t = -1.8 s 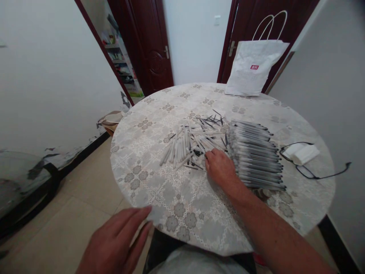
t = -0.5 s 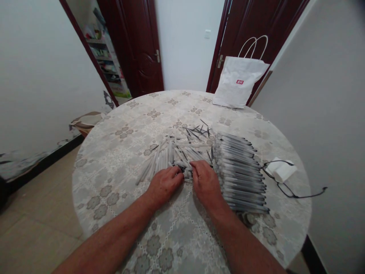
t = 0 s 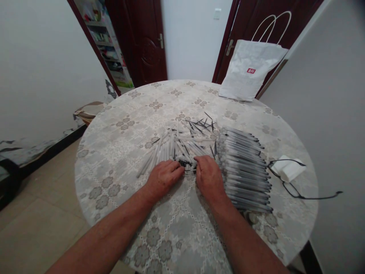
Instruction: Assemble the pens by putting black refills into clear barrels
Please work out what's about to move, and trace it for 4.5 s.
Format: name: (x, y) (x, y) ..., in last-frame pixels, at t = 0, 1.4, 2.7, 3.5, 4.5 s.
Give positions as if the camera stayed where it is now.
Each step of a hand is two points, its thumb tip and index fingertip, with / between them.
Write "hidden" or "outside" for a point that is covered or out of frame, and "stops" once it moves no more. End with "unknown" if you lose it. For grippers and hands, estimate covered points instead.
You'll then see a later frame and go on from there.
left hand: (182, 174)/(183, 172) (170, 162)/(175, 155) (167, 157)/(169, 152) (177, 165)/(181, 162) (161, 149)/(167, 150)
right hand: (199, 164)/(194, 160) (199, 165)/(197, 163) (200, 165)/(197, 161) (187, 170)/(184, 167) (173, 180)/(168, 178)

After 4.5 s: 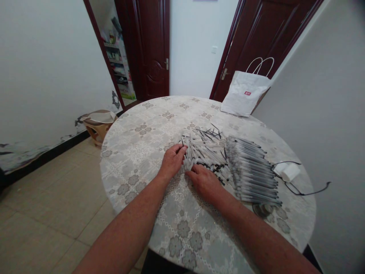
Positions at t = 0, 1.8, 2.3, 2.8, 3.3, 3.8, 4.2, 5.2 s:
clear pen barrel: hidden (180, 145) (179, 145) (183, 148) (187, 151) (190, 155) (178, 146) (190, 151)
black pen refill: hidden (208, 146) (206, 149) (204, 154) (200, 156) hidden hidden hidden
left hand: (186, 148)/(189, 150) (185, 145)/(185, 143) (173, 139)/(178, 142) (181, 141)/(183, 144) (189, 145)/(191, 149) (197, 153)/(198, 156) (182, 143)/(185, 146) (194, 151)/(195, 151)
right hand: (194, 178)/(188, 177) (216, 157)/(213, 157) unknown

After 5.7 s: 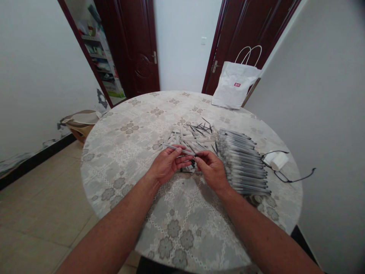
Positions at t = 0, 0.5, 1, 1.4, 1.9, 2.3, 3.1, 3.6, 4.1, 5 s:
clear pen barrel: (180, 151) (179, 150) (179, 149) (179, 149) (180, 151) (181, 152) (181, 153) (183, 153) (181, 152) (200, 143)
left hand: (183, 150)/(184, 148) (183, 150)/(184, 149) (181, 149)/(183, 148) (182, 149)/(184, 148) (185, 151)/(187, 151) (186, 153)/(189, 152) (186, 153)/(189, 152) (186, 154)/(188, 152) (186, 152)/(187, 152) (181, 161)/(186, 158)
right hand: (195, 158)/(197, 156) (195, 159)/(196, 156) (197, 156)/(198, 155) (195, 158)/(196, 155) (196, 159)/(197, 156) (202, 155)/(197, 164) (202, 157)/(199, 165) (202, 157)/(199, 164) (201, 157)/(198, 164) (210, 153)/(209, 151)

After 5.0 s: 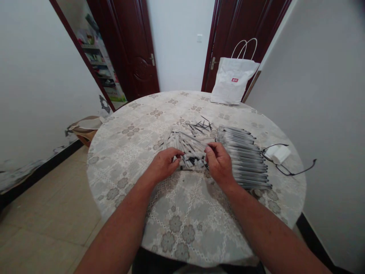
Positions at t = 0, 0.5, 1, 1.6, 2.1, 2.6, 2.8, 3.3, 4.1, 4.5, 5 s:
clear pen barrel: (197, 141) (202, 141) (202, 142) (203, 145) (194, 149) (196, 146) (196, 147) (183, 149) (180, 152) (180, 150) (188, 156)
small pen end cap: hidden hidden hidden (186, 153) (178, 150) (181, 146) (181, 146) hidden hidden hidden hidden
left hand: (179, 159)/(184, 156) (187, 167)/(191, 162) (188, 167)/(189, 166) (187, 160)/(189, 157) (177, 146)/(177, 146) (179, 150)/(181, 146) (180, 150)/(182, 146) (170, 142)/(171, 140) (170, 142)/(171, 142) (171, 142)/(172, 141) (187, 154)/(187, 152)
right hand: (207, 149)/(206, 147) (213, 147)/(212, 142) (213, 147)/(213, 143) (217, 145)/(217, 143) (211, 148)/(211, 147) (212, 147)/(213, 146) (211, 147)/(211, 147) (195, 159)/(193, 156) (192, 161)/(190, 162) (191, 159)/(190, 161) (198, 161)/(197, 161)

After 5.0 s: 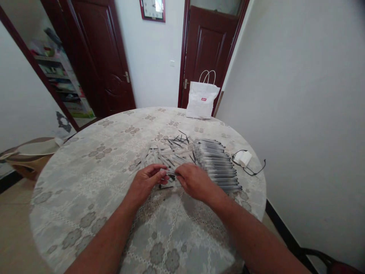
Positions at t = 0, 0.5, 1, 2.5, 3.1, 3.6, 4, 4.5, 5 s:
clear pen barrel: (168, 174) (194, 154) (207, 142) hidden hidden hidden hidden hidden hidden
black pen refill: hidden hidden hidden hidden hidden (180, 192) (180, 192) (173, 179) (167, 167)
left hand: (166, 172)/(166, 169) (164, 170)/(164, 170) (161, 170)/(162, 169) (157, 170)/(158, 168) (162, 167)/(162, 167) (158, 165)/(159, 165) (158, 165)/(160, 165) (143, 159)/(145, 162) (152, 161)/(150, 164)
right hand: (178, 177)/(177, 177) (202, 157)/(199, 156) (215, 144)/(213, 143) (176, 172)/(177, 171) (168, 176)/(168, 173) (174, 168)/(172, 176) (173, 169)/(172, 177) (175, 185)/(177, 184) (174, 177)/(175, 178)

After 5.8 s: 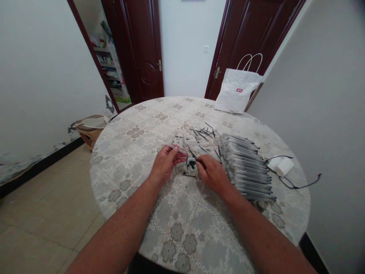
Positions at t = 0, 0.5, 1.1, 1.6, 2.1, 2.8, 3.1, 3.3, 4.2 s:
clear pen barrel: (176, 149) (174, 149) (188, 161) (171, 146) (169, 147) (174, 148) (179, 152) stops
left hand: (179, 147)/(177, 148) (178, 146)/(175, 148) (201, 170)/(199, 168) (171, 144)/(174, 146) (173, 146)/(175, 148) (179, 148)/(177, 149) (185, 152)/(183, 152) (187, 154)/(185, 153) (188, 156)/(187, 155)
right hand: (198, 165)/(196, 164) (200, 164)/(197, 164) (206, 159)/(197, 158) (200, 162)/(198, 162) (190, 175)/(188, 175) (198, 161)/(196, 157) stops

